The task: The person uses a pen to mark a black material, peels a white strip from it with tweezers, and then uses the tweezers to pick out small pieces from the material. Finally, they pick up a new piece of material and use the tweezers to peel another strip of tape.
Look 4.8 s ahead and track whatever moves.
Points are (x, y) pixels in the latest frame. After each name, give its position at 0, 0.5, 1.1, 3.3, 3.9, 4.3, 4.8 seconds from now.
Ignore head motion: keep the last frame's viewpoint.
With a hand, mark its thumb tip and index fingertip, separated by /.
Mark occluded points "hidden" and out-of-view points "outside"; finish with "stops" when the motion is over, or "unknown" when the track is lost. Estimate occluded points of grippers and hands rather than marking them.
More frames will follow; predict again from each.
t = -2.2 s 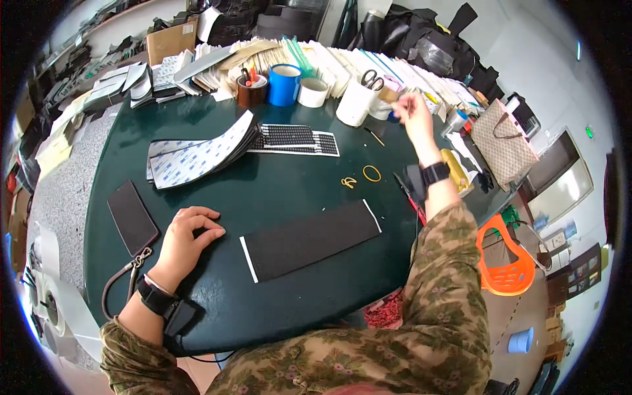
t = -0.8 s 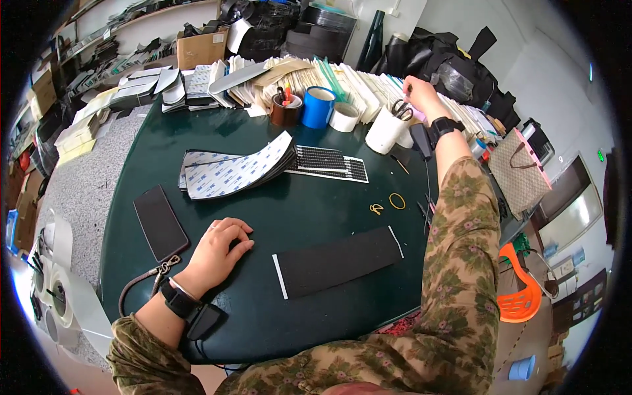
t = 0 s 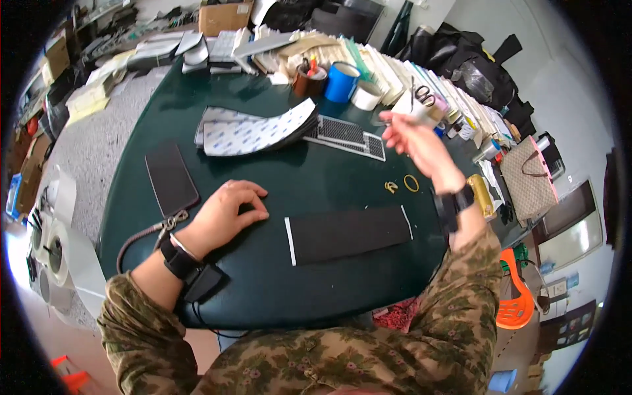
metal tweezers: (393, 121) (337, 203) (338, 208) (330, 200) (330, 205) stops
left hand: (262, 216)/(259, 212) (286, 263)/(282, 256) (284, 275)/(285, 270) unknown
right hand: (392, 120)/(380, 120) (324, 214)/(317, 211) (320, 225)/(323, 211) (317, 219)/(322, 208) (314, 222)/(318, 215) (318, 223)/(321, 211) (317, 228)/(320, 215)

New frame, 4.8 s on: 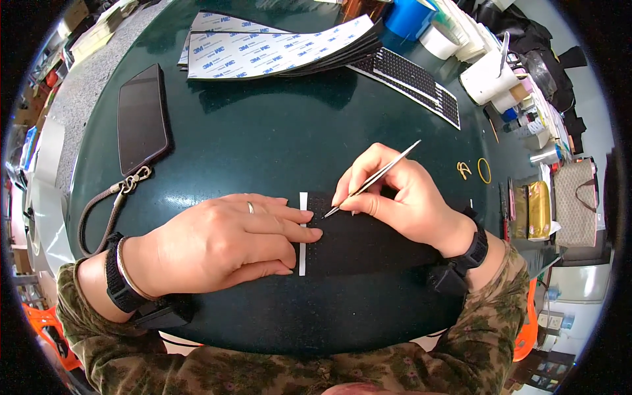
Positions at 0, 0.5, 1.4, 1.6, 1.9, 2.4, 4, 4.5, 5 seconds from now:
metal tweezers: (373, 179) (376, 188) (379, 192) (380, 201) (379, 201) (381, 211) (377, 188) (378, 206) (380, 200)
right hand: (347, 210)/(356, 192) (345, 211)/(356, 196) (347, 216)/(359, 199) (344, 220)/(356, 205) (344, 219)/(356, 203) (344, 225)/(354, 213) (345, 217)/(359, 200) stops

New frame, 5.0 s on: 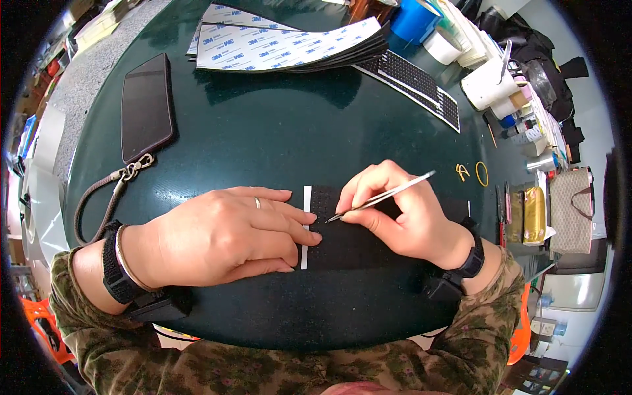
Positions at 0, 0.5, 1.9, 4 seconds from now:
right hand: (345, 218)/(358, 200) (347, 215)/(359, 200) (345, 220)/(357, 203) (348, 236)/(363, 221)

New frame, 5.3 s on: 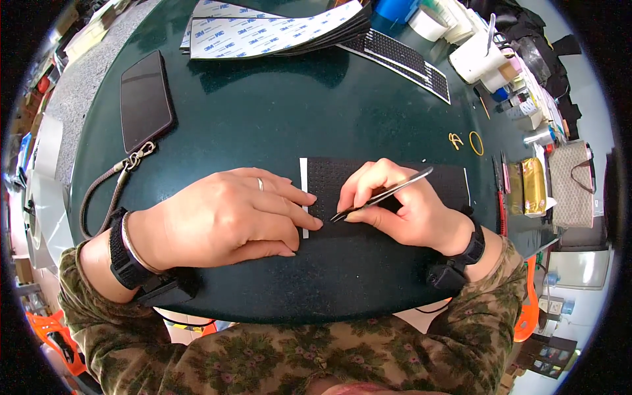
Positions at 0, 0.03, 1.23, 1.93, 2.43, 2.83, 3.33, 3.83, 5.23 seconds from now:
metal tweezers: (382, 195) (382, 195) (381, 175) (380, 180) (379, 181) (378, 178) (381, 181) hidden (382, 172)
left hand: (285, 255)/(287, 247) (285, 255)/(286, 248) (286, 256)/(287, 249) (287, 256)/(285, 251) (283, 254)/(291, 243) (282, 251)/(288, 242) (286, 250)/(291, 238) (287, 251)/(287, 238) (285, 244)/(286, 234)
right hand: (349, 219)/(361, 202) (349, 219)/(361, 202) (354, 208)/(367, 187) (352, 207)/(363, 190) (350, 209)/(360, 190) (350, 205)/(361, 189) (351, 203)/(362, 187) unknown

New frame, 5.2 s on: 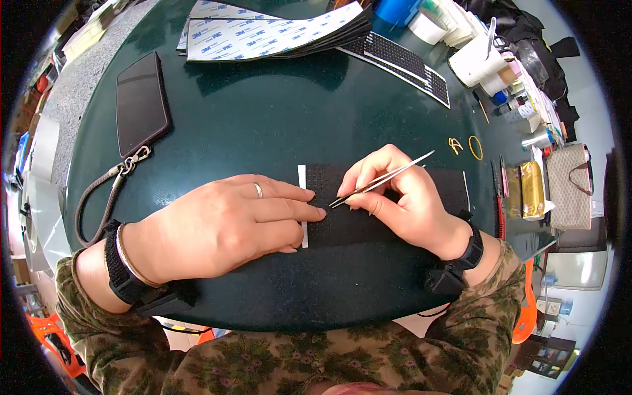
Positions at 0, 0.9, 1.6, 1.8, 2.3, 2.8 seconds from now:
metal tweezers: (382, 179) (384, 170) (383, 172) (385, 160) (384, 158) (383, 168)
right hand: (351, 199)/(362, 185) (353, 191)/(364, 177) (352, 187)/(363, 175) (355, 181)/(366, 168) (355, 179)/(365, 166) (351, 182)/(362, 172)

